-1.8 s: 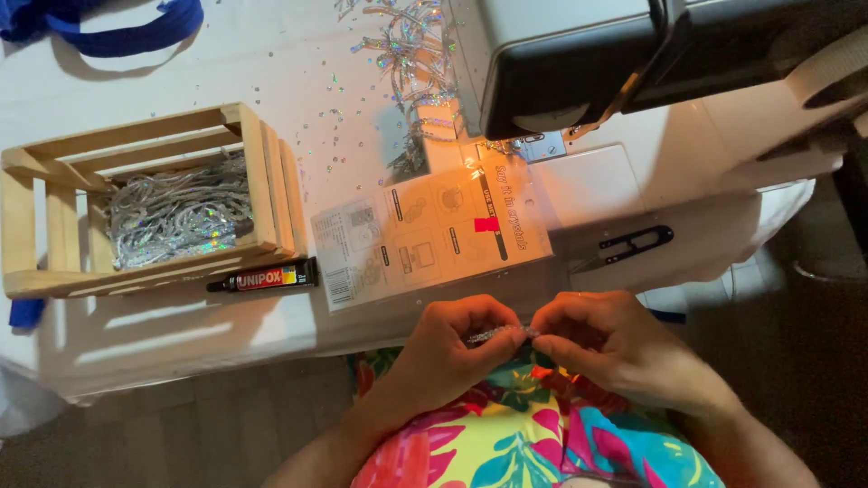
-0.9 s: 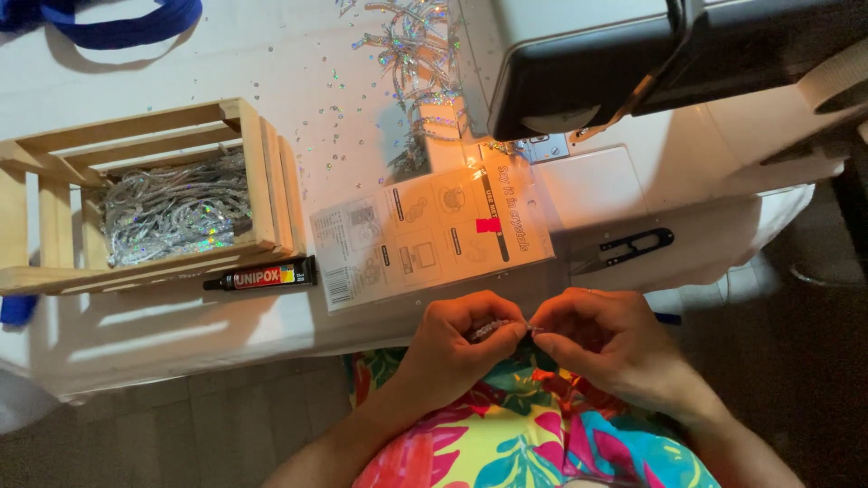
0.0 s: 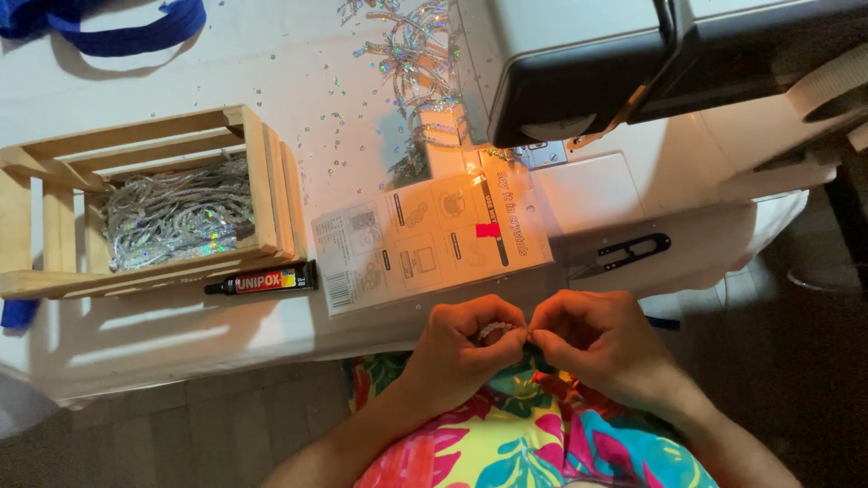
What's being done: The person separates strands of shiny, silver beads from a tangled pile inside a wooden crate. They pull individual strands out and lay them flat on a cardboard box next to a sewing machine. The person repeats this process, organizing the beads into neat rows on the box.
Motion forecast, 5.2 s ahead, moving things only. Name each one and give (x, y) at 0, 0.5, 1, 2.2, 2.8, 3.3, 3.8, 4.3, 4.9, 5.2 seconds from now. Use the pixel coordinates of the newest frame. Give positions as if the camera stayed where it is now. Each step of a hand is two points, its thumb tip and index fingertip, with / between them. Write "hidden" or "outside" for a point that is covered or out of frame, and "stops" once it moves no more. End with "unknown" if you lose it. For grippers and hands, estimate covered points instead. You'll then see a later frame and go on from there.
silver sequin strand: (496, 328) (491, 320) (488, 320) (447, 167) hidden hidden hidden hidden hidden hidden
left hand: (520, 335)/(520, 346) (508, 321)/(510, 328) (509, 322)/(511, 329) (371, 181)/(367, 158) (499, 199)/(496, 189) (507, 193)/(496, 179) stops
right hand: (534, 337)/(532, 340) (553, 349)/(543, 327) (526, 326)/(536, 322) (530, 151)/(564, 172) (535, 159)/(565, 168) (545, 174)/(566, 177) (557, 198)/(557, 187) (556, 199)/(553, 193) (562, 196)/(549, 187) (563, 196)/(545, 187)

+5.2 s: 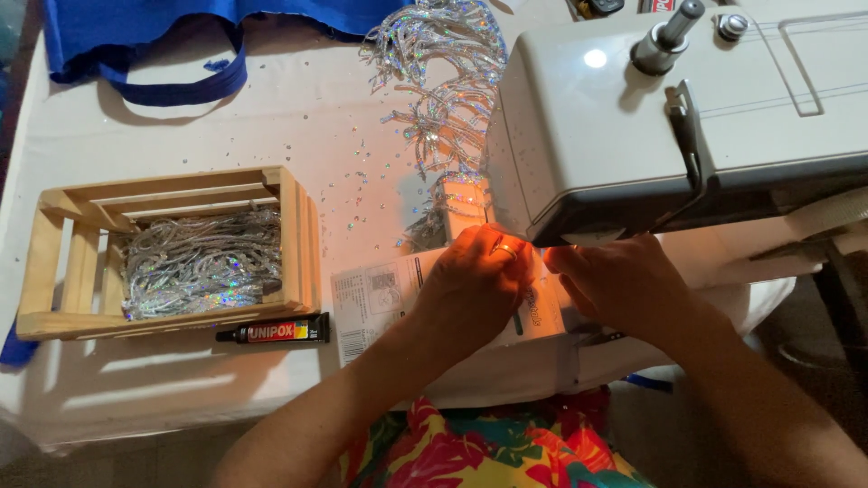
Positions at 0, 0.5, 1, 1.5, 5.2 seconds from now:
left hand: (527, 265)/(514, 260) (522, 271)/(514, 263) (522, 272)/(514, 259) (522, 272)/(510, 261) (182, 295)/(187, 286)
right hand: (575, 271)/(559, 263) (575, 270)/(564, 265) (577, 275)/(588, 273) (558, 266)/(565, 259) unknown

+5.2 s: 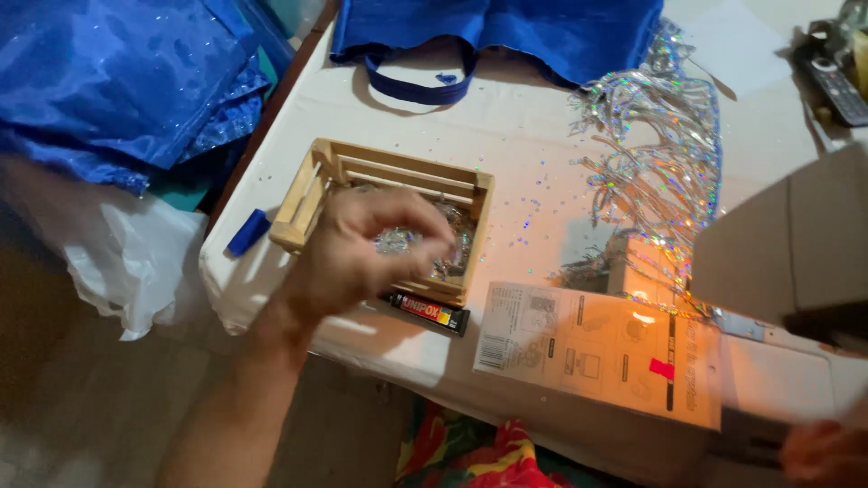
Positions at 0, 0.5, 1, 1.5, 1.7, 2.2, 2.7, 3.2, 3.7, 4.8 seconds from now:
silver sequin strand: (445, 258) (631, 405) (644, 380) (677, 371) (677, 367) (677, 359) (701, 342) (698, 341) (698, 338) (615, 310)
left hand: (448, 252)/(456, 246) (664, 422)/(673, 425) (682, 393)/(680, 401) (747, 389)/(726, 385) (746, 384)/(731, 380) (736, 375)/(728, 364) (684, 335)/(690, 334) (676, 336)/(675, 336) (676, 335)/(682, 333) (585, 285)/(604, 264)

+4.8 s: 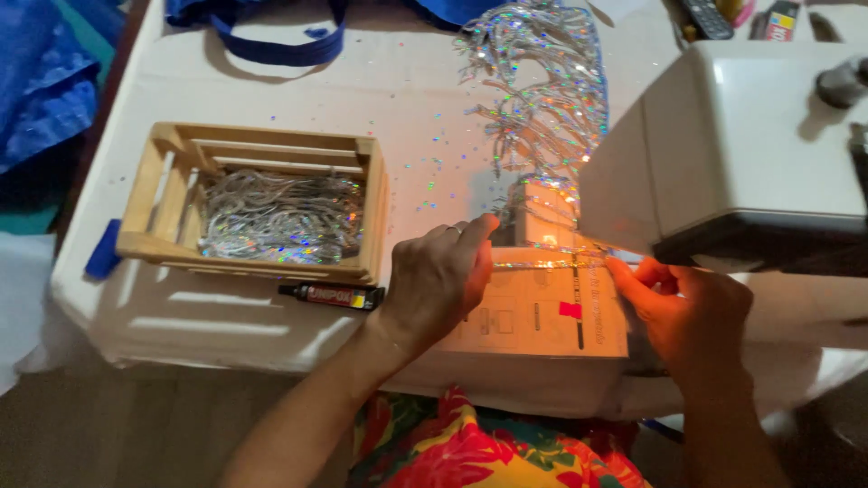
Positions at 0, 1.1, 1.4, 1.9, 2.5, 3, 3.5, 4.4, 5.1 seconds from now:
silver sequin strand: hidden hidden (341, 202) (261, 142) (477, 344) (521, 353) (524, 346) (533, 349) (457, 304)
left hand: (479, 247)/(493, 222) (333, 211)/(335, 203) (334, 207)/(336, 200) (245, 160)/(250, 157) (503, 353)/(509, 355) (545, 366)/(558, 347) (570, 353)/(575, 353) (591, 356)/(598, 360) (586, 288)/(594, 283)
right hand: (618, 268)/(645, 292) (624, 255)/(649, 278) (622, 259)/(646, 286) (622, 264)/(647, 288) (619, 381)/(638, 334) (580, 371)/(627, 355) (603, 402)/(608, 381) (617, 361)/(621, 350) (625, 294)/(646, 294)

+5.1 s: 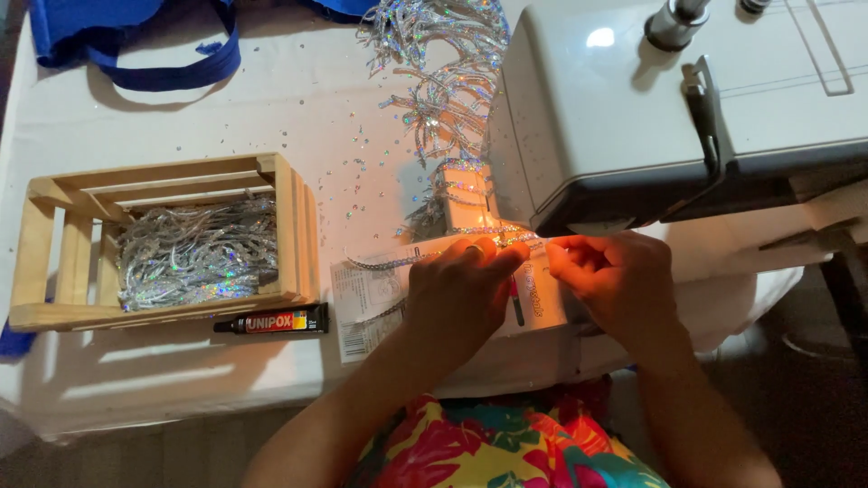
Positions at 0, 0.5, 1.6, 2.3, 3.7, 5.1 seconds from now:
silver sequin strand: (393, 308) (393, 306) (482, 256) (431, 276) stops
silver sequin strand: hidden hidden hidden hidden (229, 239) outside
left hand: (509, 268)/(516, 261) (506, 269)/(510, 262) (452, 255)/(462, 237) (292, 237)/(299, 226) (225, 239)/(226, 241) outside
right hand: (555, 264)/(575, 260) (557, 264)/(577, 262) (543, 259)/(567, 254) (552, 243)/(570, 254) stops

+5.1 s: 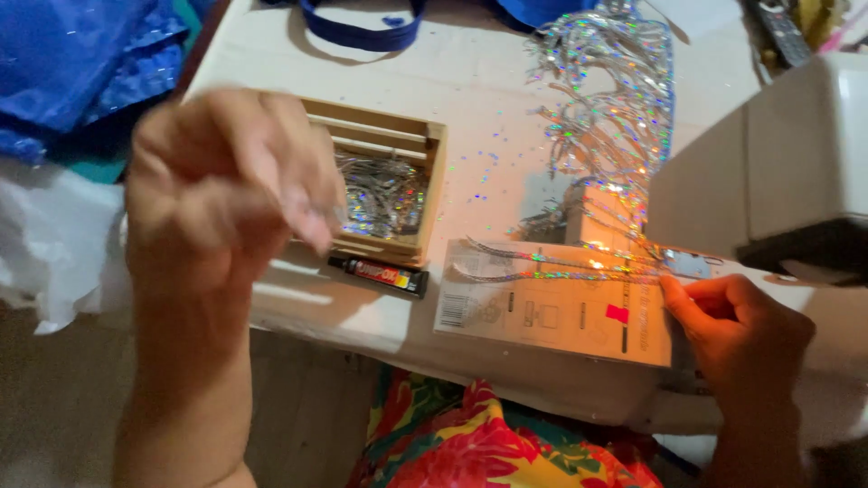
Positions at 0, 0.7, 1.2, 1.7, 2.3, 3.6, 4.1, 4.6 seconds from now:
silver sequin strand: (332, 217) (609, 372) (603, 361) (605, 368) (646, 342) (518, 295) (517, 295) (569, 283)
left hand: (293, 200)/(276, 186) (621, 366)/(610, 360) (619, 374)/(623, 356) (616, 370)/(622, 375) (641, 341)/(651, 335) (605, 315)/(633, 302) (606, 312)/(635, 304) (529, 272)/(543, 241)
right hand: (673, 284)/(693, 299) (644, 396)/(689, 380) (632, 381)/(685, 384) (627, 414)/(638, 399) (682, 350)/(686, 356) (673, 310)/(691, 302) (675, 305)/(692, 301) (674, 297)/(686, 301)

